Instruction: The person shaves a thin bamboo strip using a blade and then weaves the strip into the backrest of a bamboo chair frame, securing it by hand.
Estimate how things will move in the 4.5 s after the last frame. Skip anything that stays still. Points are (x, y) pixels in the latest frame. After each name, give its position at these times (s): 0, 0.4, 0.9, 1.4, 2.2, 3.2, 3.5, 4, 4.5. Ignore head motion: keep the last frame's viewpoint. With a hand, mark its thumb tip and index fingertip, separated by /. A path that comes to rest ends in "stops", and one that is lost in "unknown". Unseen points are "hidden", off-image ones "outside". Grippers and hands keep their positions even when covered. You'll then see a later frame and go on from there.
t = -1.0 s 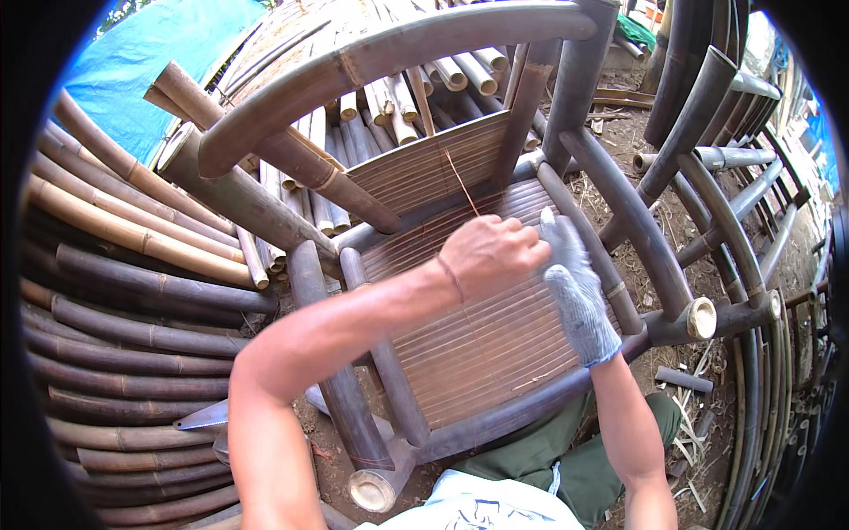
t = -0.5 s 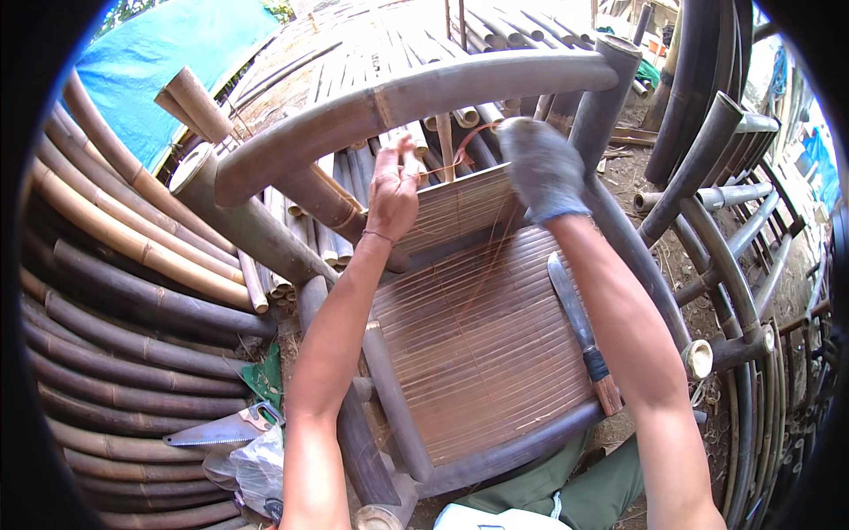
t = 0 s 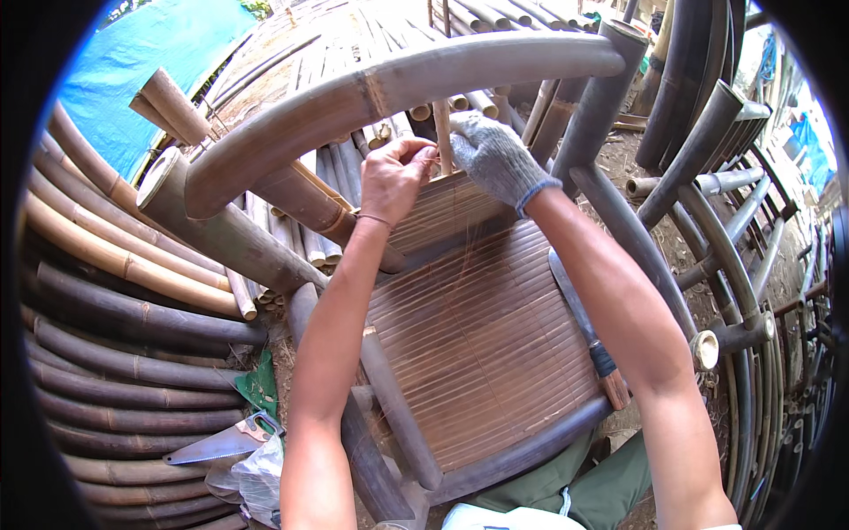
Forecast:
thin reddish-brown bamboo strip: (454, 199) (443, 233) (506, 238) (484, 227) (499, 191) (543, 349) (555, 376) (562, 406) hidden
left hand: (432, 149)/(433, 150) (459, 192)/(457, 192) (431, 156)/(429, 164) (423, 126)/(434, 153) (442, 177)/(440, 163) (533, 370)/(536, 325) (543, 412)/(554, 383) (550, 408)/(555, 398) (529, 381)/(544, 383)
right hand: (456, 139)/(447, 131) (469, 201)/(469, 178) (621, 458)/(627, 455) (620, 339)/(658, 283) (599, 191)/(589, 183) (631, 322)/(584, 290) (632, 376)/(583, 358) (623, 395)/(604, 380) (619, 384)/(606, 381)

